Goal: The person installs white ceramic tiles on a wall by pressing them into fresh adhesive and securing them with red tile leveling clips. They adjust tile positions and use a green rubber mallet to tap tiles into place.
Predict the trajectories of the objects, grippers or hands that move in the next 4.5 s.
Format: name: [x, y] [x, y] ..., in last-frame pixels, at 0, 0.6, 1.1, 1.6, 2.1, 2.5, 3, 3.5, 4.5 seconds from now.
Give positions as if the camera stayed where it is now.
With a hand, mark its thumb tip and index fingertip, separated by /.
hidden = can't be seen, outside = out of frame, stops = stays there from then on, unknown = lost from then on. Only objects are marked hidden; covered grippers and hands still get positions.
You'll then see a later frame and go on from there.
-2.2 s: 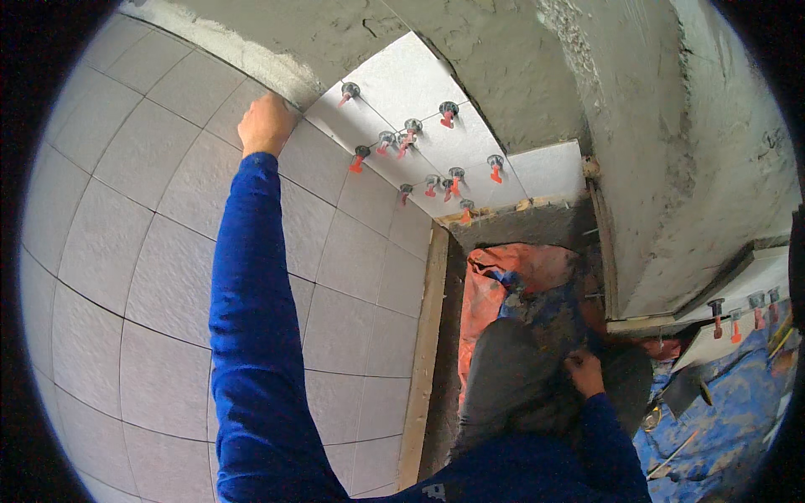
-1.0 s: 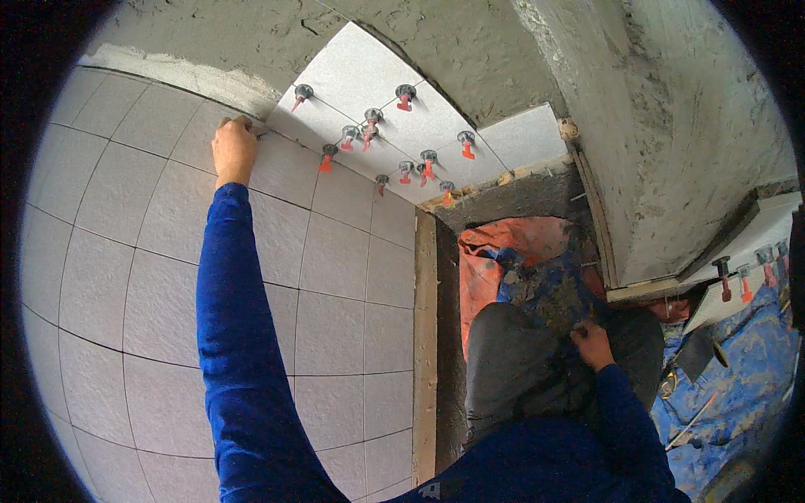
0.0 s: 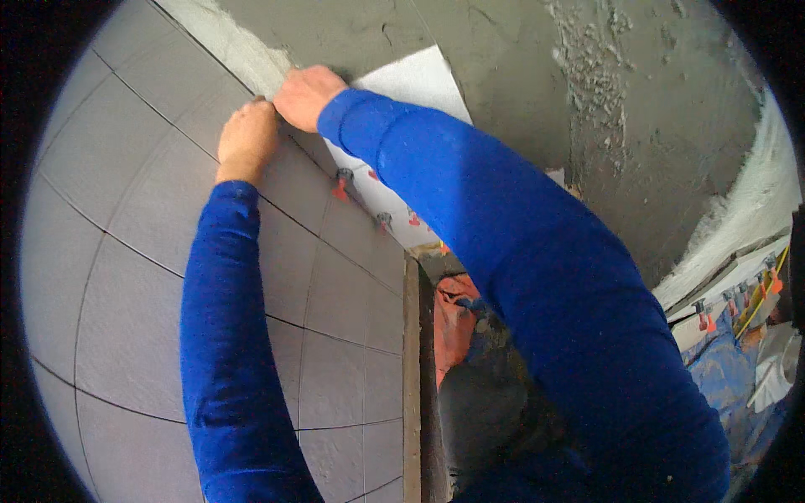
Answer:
small grey leveling disc: [275, 113] [275, 122] [273, 123] [269, 110] [276, 135] stops
small flat beige shim: hidden hidden hidden [459, 222] [636, 394] [560, 362] [519, 307] [537, 354] [505, 177]
left hand: [263, 121]/[263, 118] [267, 124]/[264, 119] [267, 123]/[264, 122] [284, 110]/[267, 110] [539, 334]/[533, 336] [513, 325]/[507, 333] [505, 318]/[500, 329] [500, 319]/[497, 326] [439, 283]/[438, 280]
right hand: [288, 107]/[295, 106] [285, 106]/[288, 105] [284, 107]/[285, 106] [447, 222]/[448, 211] [648, 386]/[649, 390] [570, 354]/[577, 359] [517, 308]/[523, 304] [535, 355]/[547, 356] [504, 190]/[514, 171]

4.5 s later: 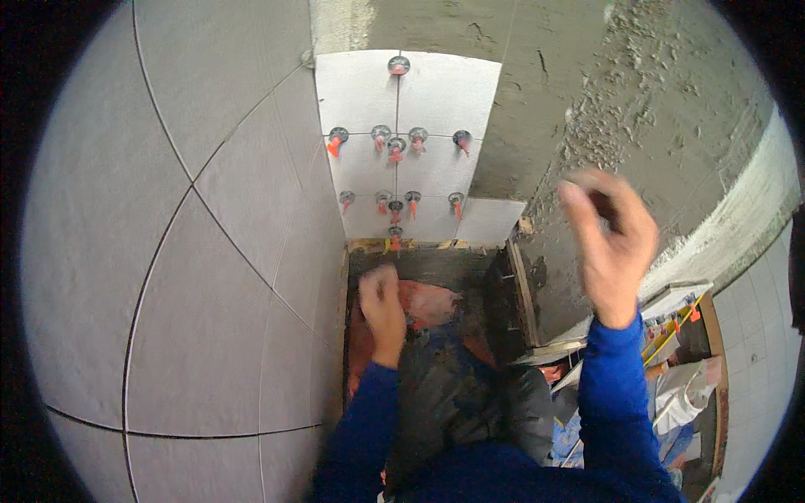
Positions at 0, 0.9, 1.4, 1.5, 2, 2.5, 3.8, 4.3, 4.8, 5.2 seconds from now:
small grey leveling disc: [307, 58] [307, 58] [307, 58] [307, 58] [307, 58] [307, 58] [309, 59] [309, 44] [348, 38] [352, 39]
left hand: [392, 278]/[388, 275] [344, 144]/[339, 136] [350, 149]/[340, 141] [350, 150]/[338, 140] [354, 151]/[325, 138] [358, 156]/[329, 140] [359, 156]/[328, 139] [358, 155]/[326, 134] [357, 158]/[329, 139] [355, 158]/[329, 140]
right hand: [568, 192]/[574, 182] [657, 227]/[665, 224] [658, 231]/[665, 225] [658, 231]/[665, 225] [554, 132]/[559, 120] [386, 41]/[388, 37] [313, 59]/[317, 50] [314, 44]/[321, 36] [337, 12]/[349, 11] [382, 56]/[387, 46]

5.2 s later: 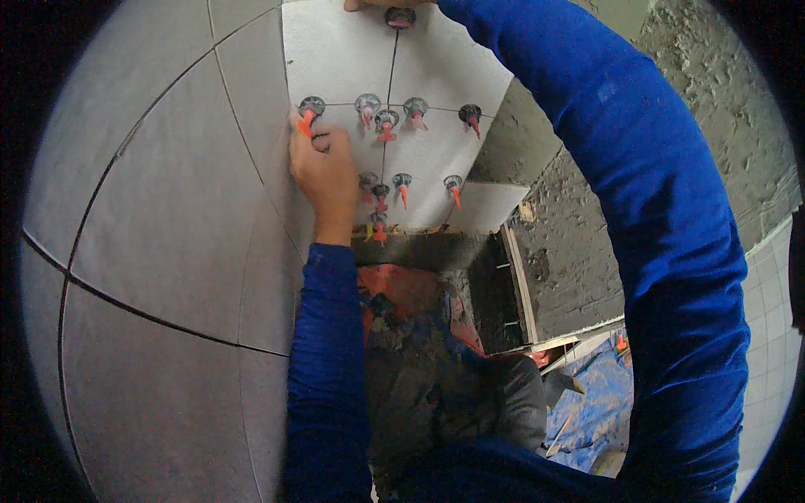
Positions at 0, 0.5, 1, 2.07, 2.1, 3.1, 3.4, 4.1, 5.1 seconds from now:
long thin orange blade: [561, 430] [561, 430] [561, 430] [561, 430] [561, 430] [561, 430] [561, 430] [557, 434] [400, 241]
small grey leveling disc: outside outside outside [425, 261] [433, 282] hidden hidden hidden hidden
small flat beige shim: hidden hidden hidden hidden hidden hidden [497, 447] [479, 422] hidden
left hand: [332, 134]/[299, 113] [340, 131]/[301, 110] [335, 123]/[323, 118] [400, 247]/[419, 249] [416, 260]/[434, 265] [419, 338]/[413, 327] [419, 331]/[411, 327] [392, 338]/[396, 334] [410, 257]/[396, 231]
right hand: [376, 5]/outside [371, 1]/outside outside [423, 266]/[425, 249] [431, 283]/[433, 268] [514, 482]/[513, 487] [506, 460]/[508, 463] [524, 457]/[525, 456] [451, 348]/[432, 316]

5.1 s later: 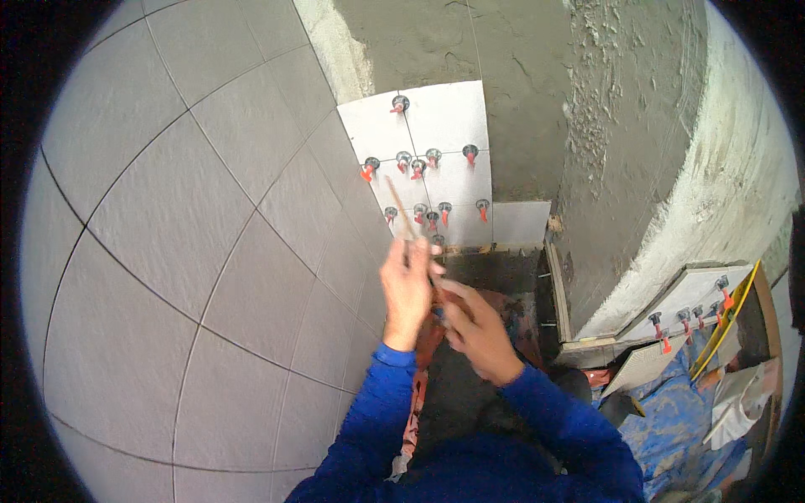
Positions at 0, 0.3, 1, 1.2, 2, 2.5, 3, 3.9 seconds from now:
long thin orange blade: [410, 231] [368, 217] [354, 201] [356, 204] [358, 208] [372, 247] [390, 247] [394, 246]
left hand: [419, 242]/[420, 233] [359, 192]/[350, 182] [349, 184]/[341, 173] [351, 184]/[343, 179] [353, 181]/[347, 179] [365, 177]/[357, 180] [370, 183]/[354, 166] [369, 178]/[362, 169]
right hand: [449, 305]/[440, 285] [373, 240]/[366, 238] [358, 236]/[347, 223] [358, 237]/[350, 225] [361, 238]/[353, 224] [394, 135]/[378, 126] [366, 76]/[370, 76] [371, 95]/[367, 90]

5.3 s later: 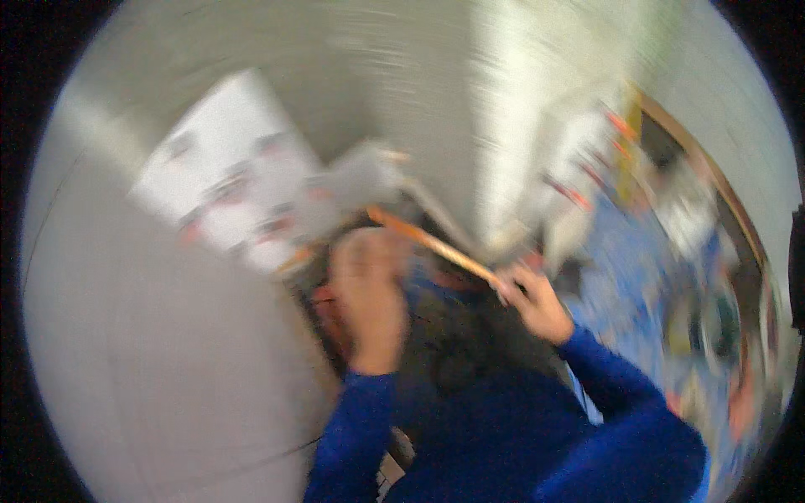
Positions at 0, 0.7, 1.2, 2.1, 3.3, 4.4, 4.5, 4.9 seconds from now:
green rubber mallet: hidden hidden [505, 300] [553, 285] hidden [113, 118] [111, 120] [100, 127]
long thin orange blade: [434, 245] [598, 306] [587, 308] stops
left hand: [377, 237]/[387, 239] [424, 291]/[423, 283] [371, 351]/[375, 355] [411, 320]/[406, 322] [376, 310]/[375, 311] [369, 316]/[364, 317] stops
right hand: [500, 288]/[496, 286] [586, 332]/[592, 332] [508, 320]/[508, 316] [543, 303]/[551, 295] unknown

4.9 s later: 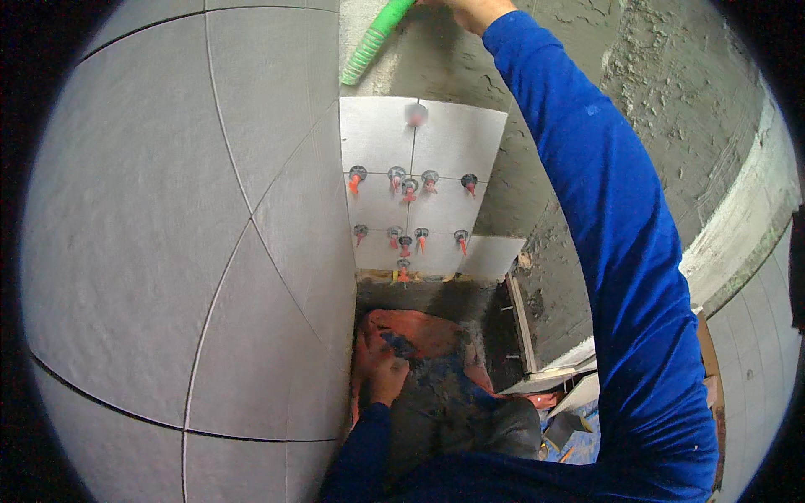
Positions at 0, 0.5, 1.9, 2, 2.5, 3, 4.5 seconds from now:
green rubber mallet: [387, 20] [583, 160] [456, 422] [456, 422] [448, 421] [446, 420] [557, 403]
left hand: [407, 364]/[399, 361] [411, 366]/[404, 360] [405, 367]/[398, 365] [404, 368]/[396, 366] [401, 369]/[394, 367] [399, 368]/[393, 368] [466, 98]/[471, 91]
right hand: outside [552, 148]/[550, 144] [456, 423]/[454, 422] [455, 423]/[453, 419] [451, 426]/[445, 419] [445, 422]/[445, 417] [557, 336]/[565, 331]

